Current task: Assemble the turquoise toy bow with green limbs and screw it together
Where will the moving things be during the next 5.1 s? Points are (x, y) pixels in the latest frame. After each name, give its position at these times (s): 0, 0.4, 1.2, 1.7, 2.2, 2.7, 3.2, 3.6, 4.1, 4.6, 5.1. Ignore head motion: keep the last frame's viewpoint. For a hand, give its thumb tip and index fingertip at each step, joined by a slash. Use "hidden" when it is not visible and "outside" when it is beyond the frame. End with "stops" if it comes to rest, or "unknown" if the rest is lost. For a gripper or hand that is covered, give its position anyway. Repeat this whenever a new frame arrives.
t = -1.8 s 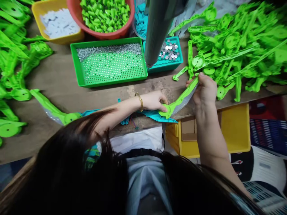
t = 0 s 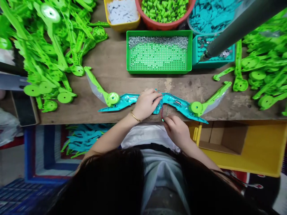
thin red wire with LED: (162, 114) (162, 113) (166, 94) (167, 94) (166, 97) (166, 98) (167, 99) (167, 97) (171, 97) stops
left hand: (162, 97)/(162, 96) (165, 98)/(165, 99) (161, 99)/(164, 98) (162, 101)/(165, 100) (164, 102)/(164, 102) (164, 102)/(165, 102) (163, 100)/(166, 93) (163, 101)/(164, 96) (167, 102)/(163, 98) (166, 98)/(162, 98) (166, 98)/(165, 97)
right hand: (165, 123)/(163, 120) (167, 124)/(161, 122) (170, 86)/(165, 87) (171, 91)/(164, 88) (167, 97)/(163, 95) (167, 98)/(164, 96) (169, 99)/(164, 95) (165, 98)/(166, 95) (177, 95)/(174, 95) (172, 101)/(174, 102) (176, 97)/(177, 98)

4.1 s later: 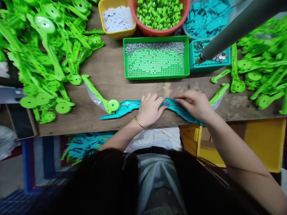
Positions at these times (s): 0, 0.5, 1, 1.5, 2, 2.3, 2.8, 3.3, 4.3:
right hand: (177, 100)/(174, 99) (172, 106)/(174, 106) (176, 101)/(177, 102) (168, 103)/(170, 103) (174, 101)/(175, 101) (176, 101)/(178, 102) (174, 103)/(175, 104) (172, 102)/(171, 104) (183, 107)/(179, 106)

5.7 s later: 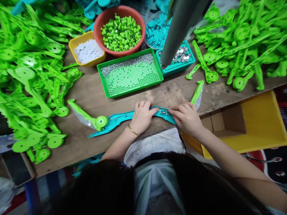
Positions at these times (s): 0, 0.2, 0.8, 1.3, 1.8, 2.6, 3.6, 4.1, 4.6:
left hand: (154, 110)/(158, 110) (155, 111)/(158, 110) (163, 116)/(166, 111) (169, 120)/(168, 113) (169, 122)/(167, 112) (170, 122)/(168, 113) (168, 120)/(167, 108) (166, 120)/(160, 109) (170, 122)/(166, 110)
right hand: (172, 114)/(169, 112) (172, 115)/(171, 114) (172, 115)/(171, 115) (171, 116)/(170, 115) (169, 116)/(169, 116) (171, 115)/(169, 115) (167, 125)/(166, 120) (172, 113)/(171, 109) (170, 114)/(170, 113)

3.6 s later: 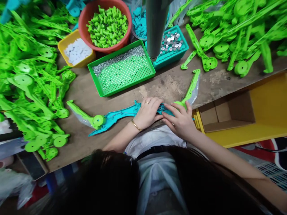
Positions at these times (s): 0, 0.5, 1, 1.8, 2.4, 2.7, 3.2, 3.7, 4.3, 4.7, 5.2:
left hand: (165, 115)/(162, 102) (161, 114)/(155, 104) (166, 116)/(162, 104) (165, 116)/(164, 107) (165, 116)/(164, 107) (163, 116)/(162, 104) (162, 115)/(163, 109) (161, 115)/(164, 113) (148, 117)/(144, 104) (151, 118)/(147, 104) (152, 120)/(151, 111)
right hand: (163, 119)/(162, 114) (167, 107)/(166, 102) (166, 108)/(166, 107) (167, 109)/(168, 109) (168, 112)/(167, 108) (165, 111)/(165, 111) (165, 116)/(164, 113) (167, 110)/(167, 109) (166, 118)/(169, 105) (162, 114)/(162, 106) (155, 113)/(156, 109)

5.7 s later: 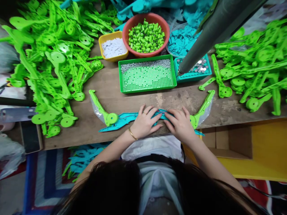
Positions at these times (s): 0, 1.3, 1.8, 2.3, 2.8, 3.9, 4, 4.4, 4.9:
left hand: (161, 125)/(161, 115) (157, 115)/(158, 112) (156, 115)/(158, 114) (156, 116)/(158, 114) (156, 117)/(158, 114) (161, 120)/(161, 111) (165, 123)/(164, 112) (168, 126)/(167, 115) (167, 123)/(167, 114)
right hand: (165, 121)/(165, 115) (161, 115)/(160, 113) (163, 120)/(162, 115) (161, 124)/(160, 117) (158, 121)/(159, 114) (178, 117)/(176, 111) (180, 116)/(177, 111) (178, 119)/(177, 118) (179, 122)/(179, 121)

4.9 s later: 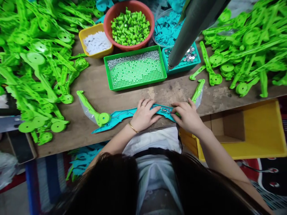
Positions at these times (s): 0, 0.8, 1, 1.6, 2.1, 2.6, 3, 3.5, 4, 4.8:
left hand: (161, 116)/(161, 108) (168, 119)/(169, 111) (168, 118)/(169, 111) (168, 119)/(168, 107) (169, 118)/(167, 108) (168, 119)/(167, 108) (168, 118)/(168, 108) (167, 118)/(168, 108) (168, 119)/(168, 108) (167, 114)/(167, 110)

